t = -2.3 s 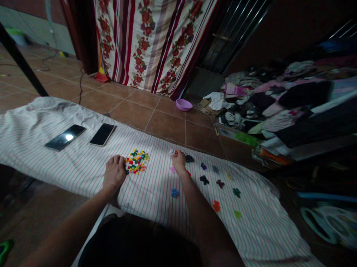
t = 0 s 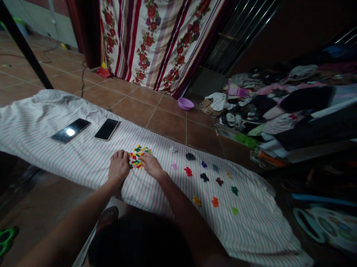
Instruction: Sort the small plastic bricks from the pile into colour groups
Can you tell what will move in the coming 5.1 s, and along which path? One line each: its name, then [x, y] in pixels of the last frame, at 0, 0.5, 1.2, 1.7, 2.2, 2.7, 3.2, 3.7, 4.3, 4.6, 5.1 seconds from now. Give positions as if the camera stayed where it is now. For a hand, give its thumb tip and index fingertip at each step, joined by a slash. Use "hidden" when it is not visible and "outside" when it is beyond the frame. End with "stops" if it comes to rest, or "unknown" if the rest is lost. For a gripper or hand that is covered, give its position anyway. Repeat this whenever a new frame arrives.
small white brick: hidden [140, 156] [143, 153] [165, 152] [176, 152] hidden hidden hidden hidden hidden hidden
right hand: [142, 161]/[137, 160] [141, 161]/[138, 160] [144, 157]/[141, 155] [164, 154]/[164, 153] [177, 155]/[175, 153] [177, 156]/[174, 155] [173, 156]/[168, 154] [151, 160]/[146, 159] [145, 159]/[142, 158] stops

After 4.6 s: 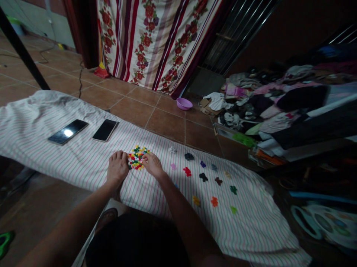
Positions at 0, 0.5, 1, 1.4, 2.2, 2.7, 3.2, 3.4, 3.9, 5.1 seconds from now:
small pink brick: [142, 156] [143, 154] [150, 152] [171, 158] hidden hidden hidden hidden hidden hidden
right hand: [143, 161]/[142, 160] [143, 160]/[141, 160] [152, 159]/[149, 155] [173, 161]/[169, 159] [175, 171]/[171, 161] [172, 168]/[169, 161] [160, 162]/[156, 159] [151, 160]/[147, 158] [147, 159]/[144, 156] [151, 158]/[149, 157]

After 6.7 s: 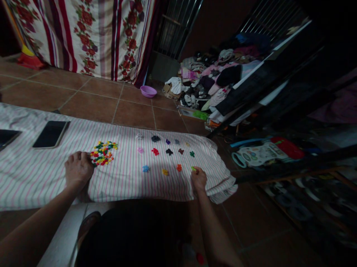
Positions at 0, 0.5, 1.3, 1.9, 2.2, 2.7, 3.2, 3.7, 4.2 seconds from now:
small lime green brick: hidden hidden hidden hidden hidden hidden hidden [101, 156] [110, 155]
right hand: [195, 171]/[193, 169] [195, 171]/[195, 167] [170, 160]/[168, 157] [118, 166]/[113, 164] [107, 163]/[103, 160] [107, 158]/[105, 156] [104, 160]/[103, 158] [103, 159]/[101, 158] [112, 161]/[109, 158]

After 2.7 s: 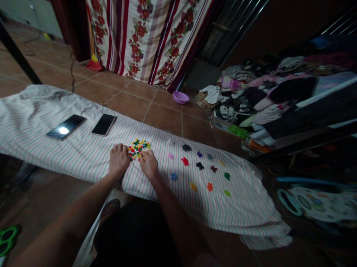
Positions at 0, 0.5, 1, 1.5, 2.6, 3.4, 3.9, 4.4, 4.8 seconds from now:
small lime green brick: hidden hidden [137, 153] [143, 154] [193, 176] [230, 197] [227, 193] [227, 193] hidden
right hand: [141, 157]/[139, 154] [138, 157]/[138, 155] [138, 156]/[136, 155] [145, 160]/[142, 157] [193, 178]/[192, 177] [231, 199]/[228, 196] [229, 197]/[226, 192] stops

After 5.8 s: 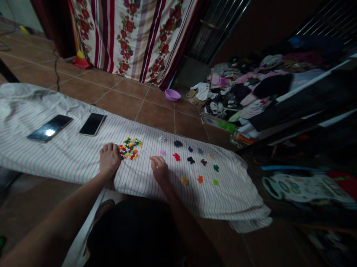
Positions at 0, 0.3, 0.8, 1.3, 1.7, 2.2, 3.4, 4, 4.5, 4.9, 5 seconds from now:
small yellow brick: hidden hidden [136, 156] [138, 155] [153, 160] [184, 170] [184, 176] [184, 176] hidden hidden hidden
right hand: [153, 162]/[148, 159] [139, 159]/[135, 155] [137, 159]/[134, 157] [140, 160]/[137, 157] [154, 163]/[151, 161] [186, 174]/[183, 170] [185, 180]/[184, 175] [184, 179]/[182, 176] [183, 174]/[179, 170] [155, 166]/[151, 163] [144, 165]/[140, 160]

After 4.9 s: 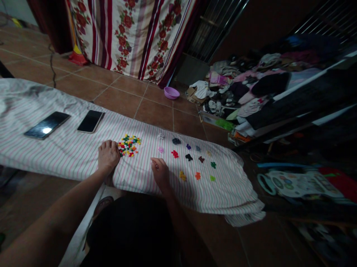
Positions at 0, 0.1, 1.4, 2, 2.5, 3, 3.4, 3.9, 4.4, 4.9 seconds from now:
small yellow brick: hidden hidden [138, 155] [154, 161] [183, 172] [183, 174] hidden hidden hidden hidden
right hand: [153, 163]/[150, 160] [143, 161]/[139, 157] [138, 159]/[136, 157] [154, 164]/[152, 161] [183, 173]/[183, 172] [186, 177]/[184, 174] [179, 175]/[181, 169] [178, 173]/[178, 170] stops

